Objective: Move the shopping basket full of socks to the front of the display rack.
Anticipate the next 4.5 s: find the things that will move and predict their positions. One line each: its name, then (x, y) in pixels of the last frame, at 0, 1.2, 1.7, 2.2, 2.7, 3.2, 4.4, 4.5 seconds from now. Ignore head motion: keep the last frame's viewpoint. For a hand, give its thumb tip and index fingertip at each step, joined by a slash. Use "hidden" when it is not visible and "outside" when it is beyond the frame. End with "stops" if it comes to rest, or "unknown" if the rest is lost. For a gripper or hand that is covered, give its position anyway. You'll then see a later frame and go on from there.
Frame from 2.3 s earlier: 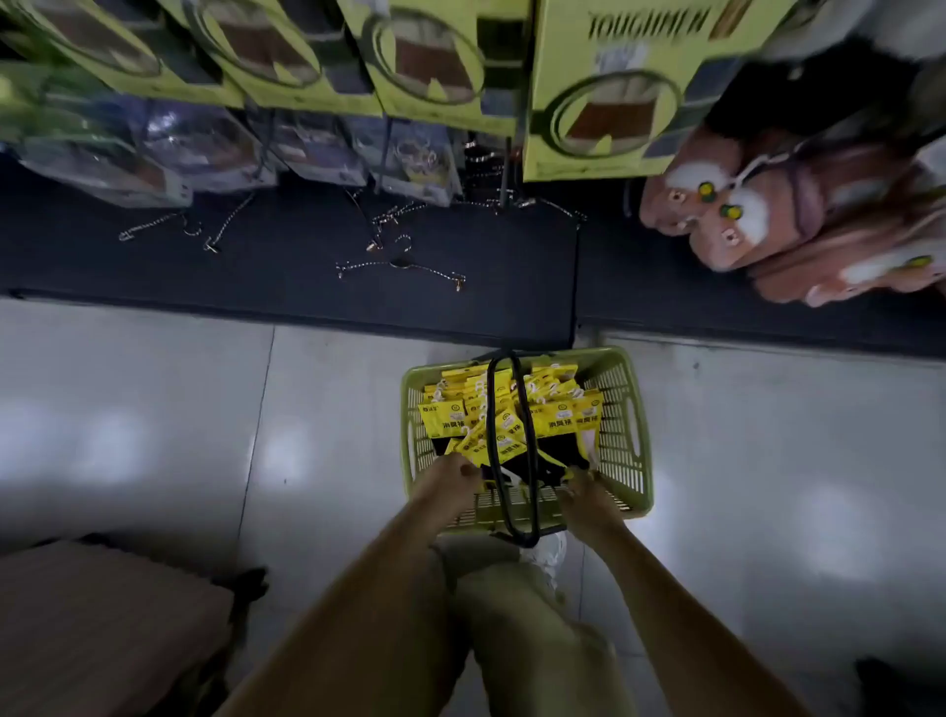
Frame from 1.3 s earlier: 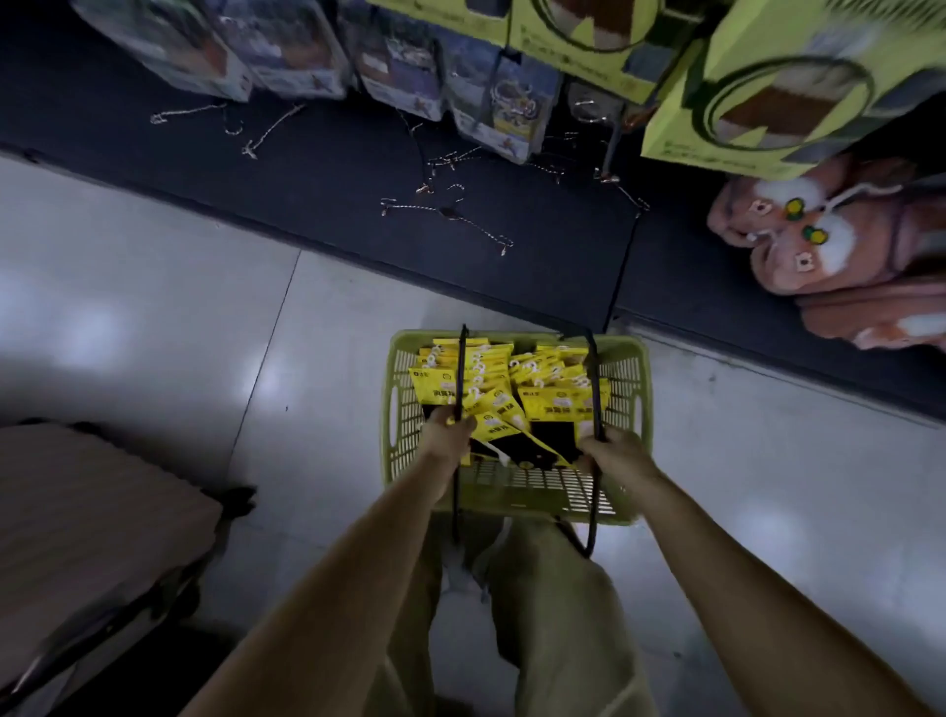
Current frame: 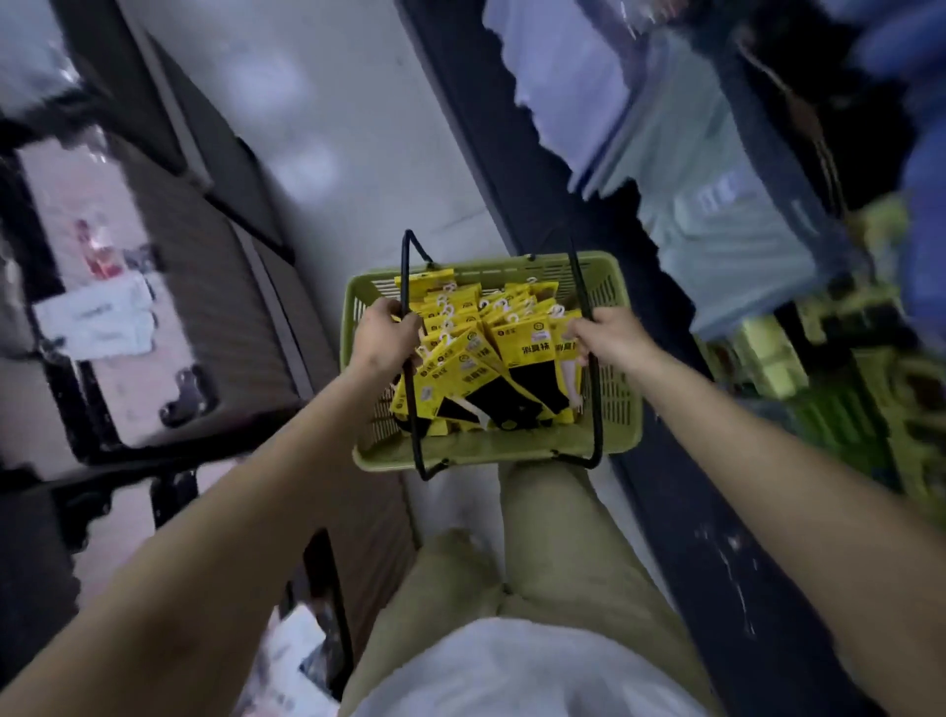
green shopping basket of socks: (491, 361) outside outside outside outside outside outside outside
left hand: (406, 302)/(405, 305) outside outside outside outside outside outside outside
right hand: (561, 307)/(563, 324) outside outside outside outside outside outside outside

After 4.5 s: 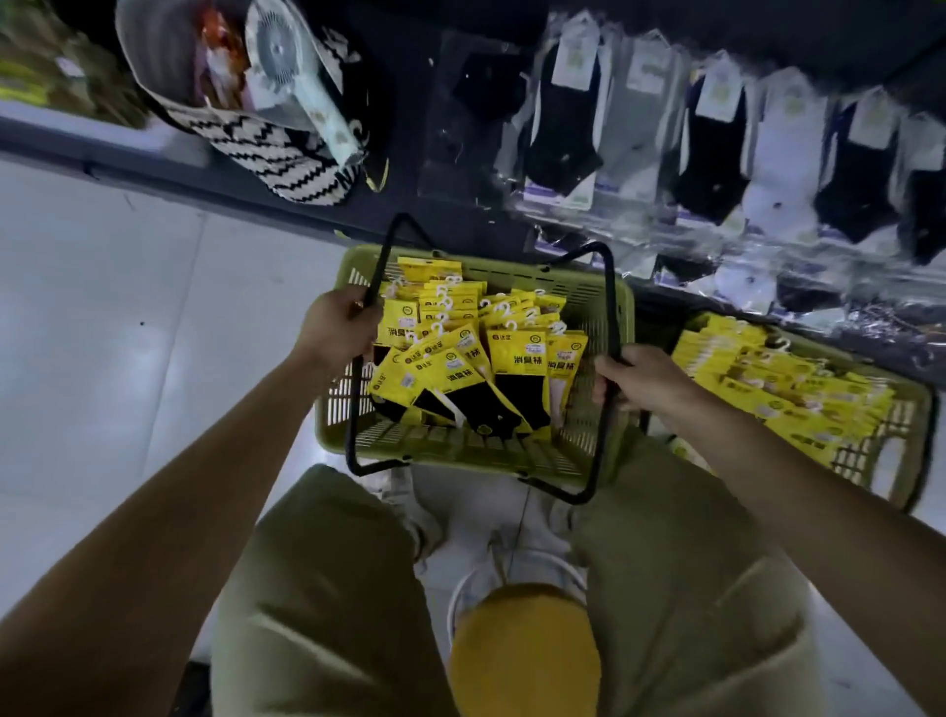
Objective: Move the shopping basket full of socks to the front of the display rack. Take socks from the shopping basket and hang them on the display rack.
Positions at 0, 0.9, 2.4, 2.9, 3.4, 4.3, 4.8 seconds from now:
green shopping basket of socks: (476, 365) (477, 392) (480, 376) stops
black socks on yellow card: hidden hidden (476, 375) (476, 373) (508, 330) (536, 326) (551, 304)
white socks on yellow card: hidden hidden hidden hidden hidden (477, 300) (462, 265)
left hand: (375, 306)/(378, 318) (357, 377)/(327, 350) (450, 359)/(434, 339) (447, 347)/(433, 324) (494, 322)/(489, 283) (518, 267)/(514, 232) (477, 205)/(471, 172)
right hand: (595, 354)/(597, 375) (599, 419)/(619, 410) (467, 362)/(492, 342) (464, 352)/(483, 326) (507, 305)/(521, 281) (572, 264)/(590, 265) (594, 220)/(596, 203)

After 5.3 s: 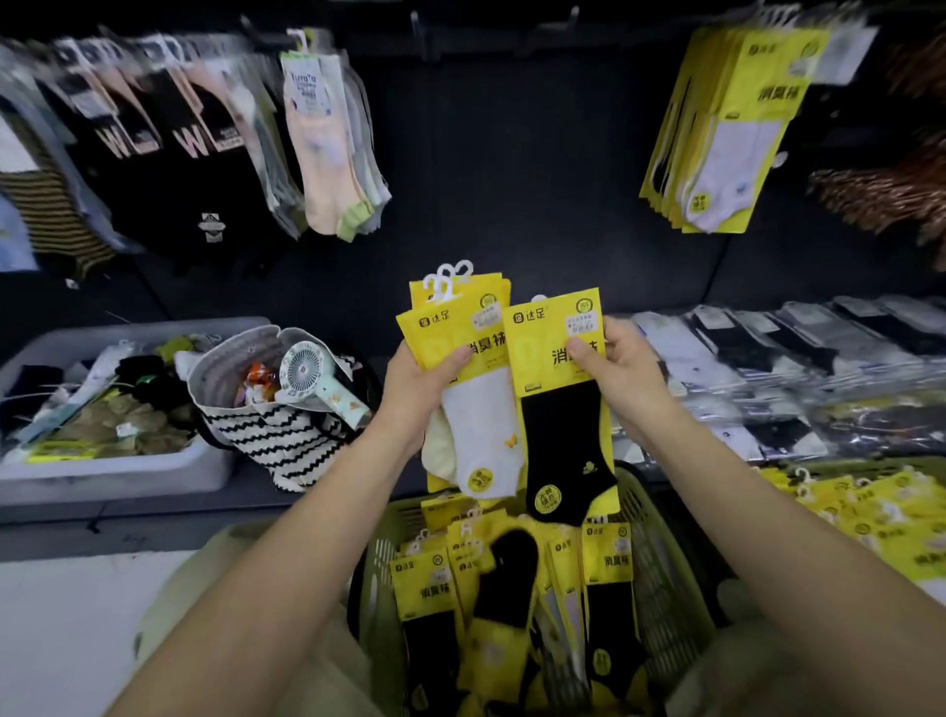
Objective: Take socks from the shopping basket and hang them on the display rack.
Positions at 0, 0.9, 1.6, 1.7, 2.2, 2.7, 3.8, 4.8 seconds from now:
black socks on yellow card: (563, 407) (446, 288) (426, 179) (425, 191) (445, 233) (421, 224) (364, 198) (319, 58)
white socks on yellow card: (473, 396) (413, 338) (410, 272) (406, 276) (406, 304) (395, 249) (364, 209) (344, 242)
left hand: (468, 352)/(456, 332) (440, 293)/(424, 270) (425, 224)/(414, 198) (419, 226)/(409, 202) (413, 220)/(414, 212) (426, 190)/(431, 189) (378, 184)/(396, 178) (301, 152)/(313, 137)
right hand: (563, 341)/(562, 328) (465, 237)/(465, 242) (430, 140)/(426, 145) (436, 145)/(436, 151) (467, 151)/(462, 161) (488, 123)/(479, 137) (435, 93)/(424, 105) (362, 96)/(410, 106)

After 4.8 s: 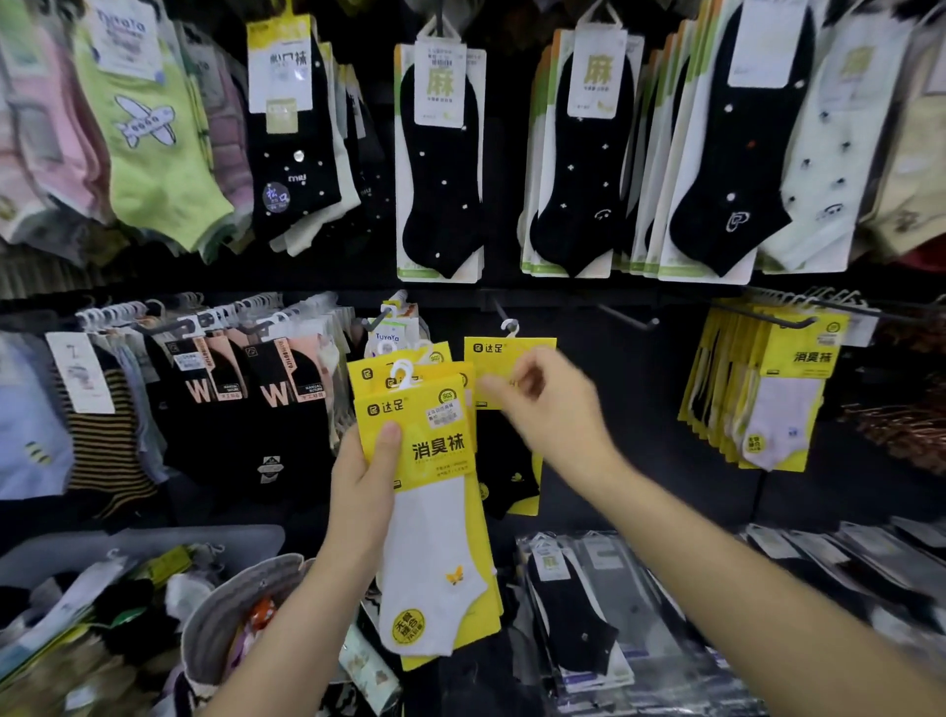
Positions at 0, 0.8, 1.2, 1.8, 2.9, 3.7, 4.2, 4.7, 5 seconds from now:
white socks on yellow card: (429, 517) (531, 459) (506, 438) (508, 344) hidden hidden hidden hidden hidden
white socks on yellow card: (421, 375) (420, 519) (416, 508) (509, 490) (509, 350) hidden hidden hidden hidden
cream socks on yellow card: (399, 361) (366, 385) (376, 375) (438, 481) (490, 504) (513, 437) (512, 352) hidden hidden
black socks on yellow card: hidden hidden hidden hidden (437, 406) (423, 495) (505, 501) (510, 448) (500, 423)
left hand: (395, 424)/(406, 407) (373, 434)/(380, 432) (376, 422)/(384, 417) (413, 411)/(412, 398) (471, 434)/(472, 428) (390, 430)/(405, 428) (496, 428)/(504, 437) (484, 391)/(493, 416) (472, 425)/(468, 439)
right hand: (469, 386)/(508, 389) (548, 358)/(553, 362) (523, 357)/(532, 359) (518, 386)/(525, 387) (519, 377)/(524, 374) (533, 345)/(531, 346) (524, 372)/(524, 377) (509, 312)/(509, 325) (528, 334)/(530, 327)

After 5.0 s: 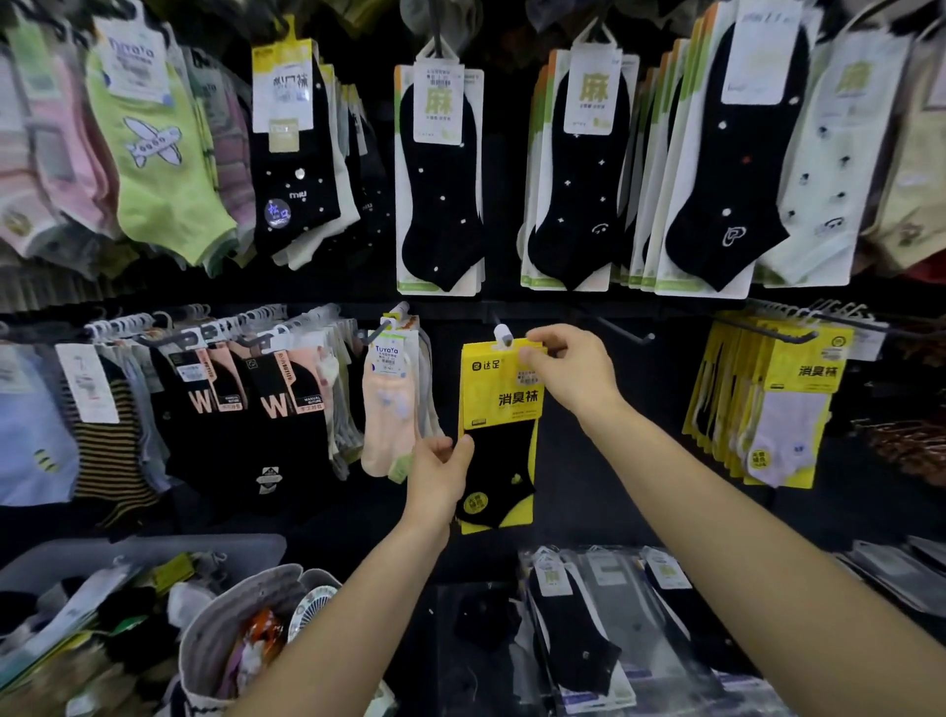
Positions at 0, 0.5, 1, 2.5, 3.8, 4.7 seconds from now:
black socks on yellow card: (498, 436) (527, 554) stops
left hand: (469, 438)/(466, 451) outside outside outside outside outside
right hand: (524, 348)/(527, 340) outside outside outside outside outside

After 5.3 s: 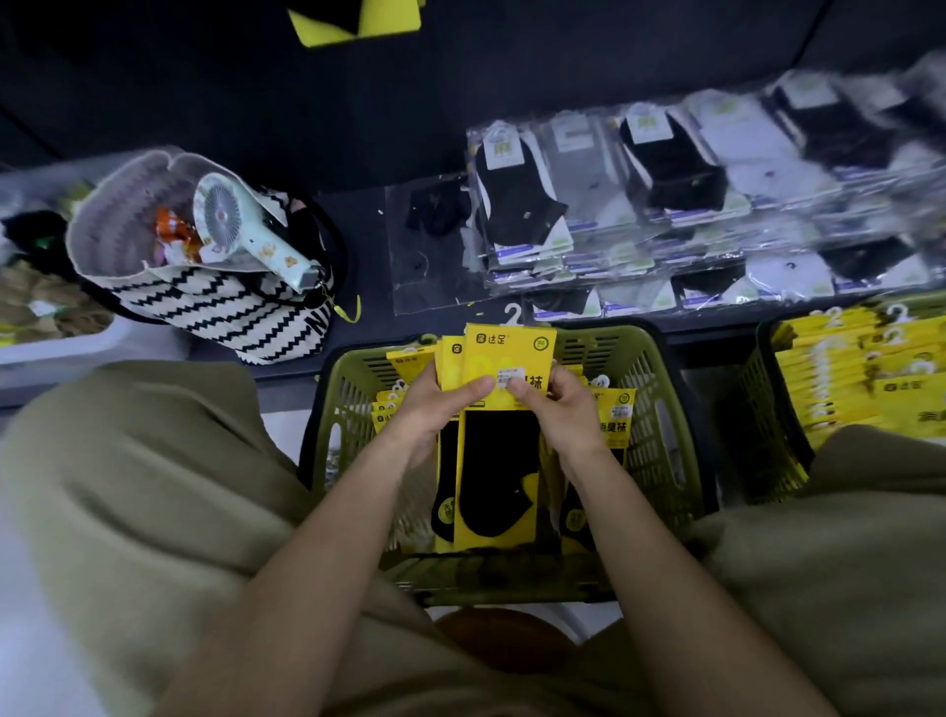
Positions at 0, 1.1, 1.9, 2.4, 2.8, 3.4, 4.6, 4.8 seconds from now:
plain black socks on yellow card: (500, 436) outside outside hidden hidden hidden hidden hidden
black socks on yellow card: (446, 444) outside outside outside outside outside outside outside
left hand: (494, 384)/(480, 360) outside outside unknown
right hand: (512, 382)/(517, 378) outside outside outside outside outside outside outside

